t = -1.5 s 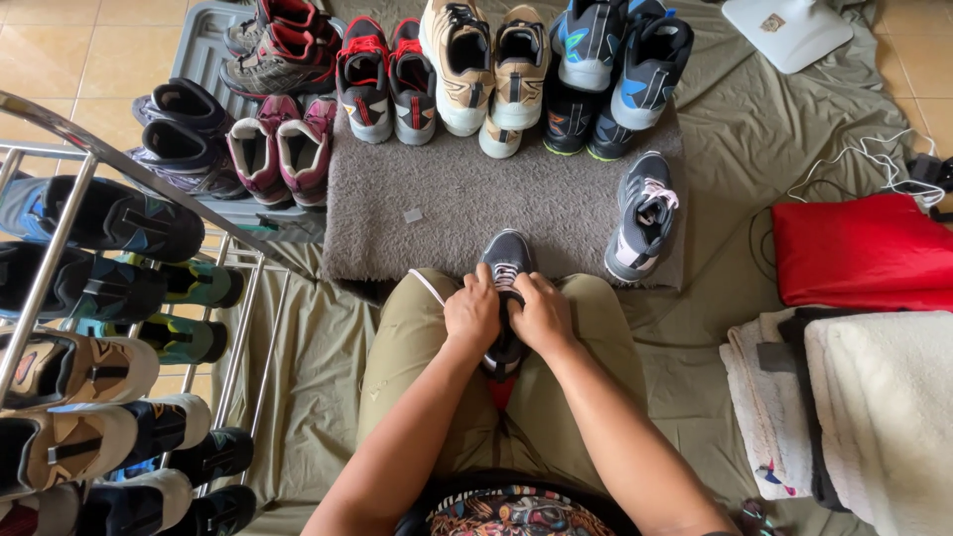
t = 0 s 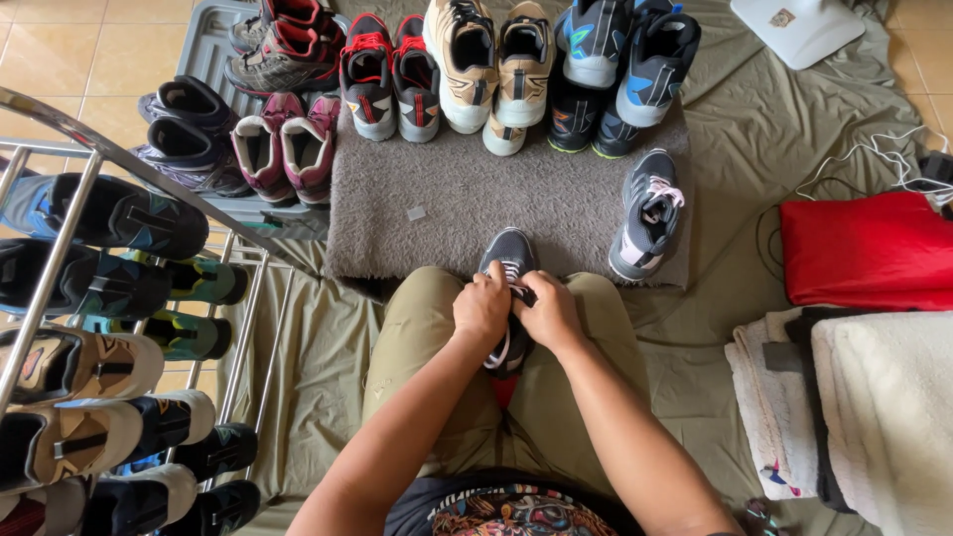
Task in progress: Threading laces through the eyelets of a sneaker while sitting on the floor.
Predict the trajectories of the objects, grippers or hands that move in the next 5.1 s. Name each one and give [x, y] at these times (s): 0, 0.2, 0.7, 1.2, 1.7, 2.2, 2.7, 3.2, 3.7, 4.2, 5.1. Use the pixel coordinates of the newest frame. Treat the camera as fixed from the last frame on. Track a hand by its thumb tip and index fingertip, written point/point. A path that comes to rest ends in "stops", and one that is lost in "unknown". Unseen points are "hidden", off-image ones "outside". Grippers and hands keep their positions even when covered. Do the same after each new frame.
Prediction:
left hand: [489, 284]/[490, 280] [498, 293]/[487, 269] [502, 304]/[488, 284] [503, 306]/[488, 284] [502, 304]/[489, 285] [497, 318]/[501, 281] [506, 325]/[497, 277] [484, 296]/[481, 287] [486, 304]/[480, 290] [492, 303]/[481, 292] [498, 299]/[499, 293]
right hand: [511, 301]/[517, 285] [510, 302]/[518, 284] [485, 358]/[500, 348] [523, 307]/[519, 314] [504, 313]/[512, 309] [503, 322]/[498, 315] [509, 308]/[520, 294] [510, 297]/[518, 289] [512, 296]/[507, 285] [519, 300]/[513, 294] [514, 313]/[512, 287]

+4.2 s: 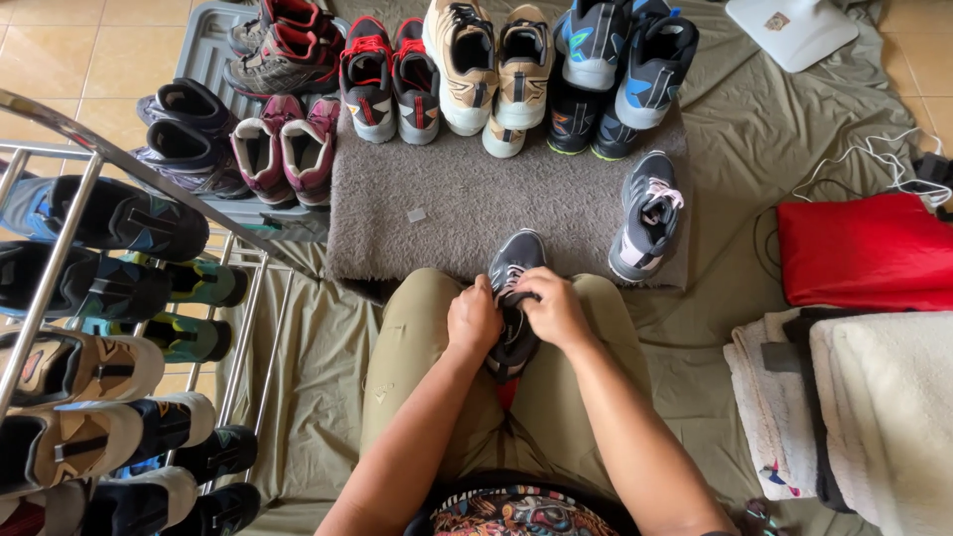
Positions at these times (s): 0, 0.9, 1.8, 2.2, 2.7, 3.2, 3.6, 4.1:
gray sneaker with pink laces: [512, 301] [512, 303] [515, 285] [514, 289] [486, 273] [471, 256] [446, 262] [449, 250]
gray sneaker with pink laces: [648, 217] [648, 217] [648, 217] [648, 217] [654, 233] [518, 233] [527, 235] [501, 240]
left hand: [493, 305]/[483, 295] [500, 301]/[501, 295] [502, 273]/[477, 254] [506, 265]/[489, 269] [463, 246]/[467, 256] [447, 242]/[447, 243] [493, 274]/[472, 260] [503, 311]/[498, 251]
right hand: [521, 302]/[515, 296] [516, 315]/[513, 289] [546, 294]/[546, 281] [541, 293]/[548, 270] [636, 284]/[655, 265] [546, 300]/[535, 276] [542, 297]/[544, 272] [516, 294]/[521, 275]

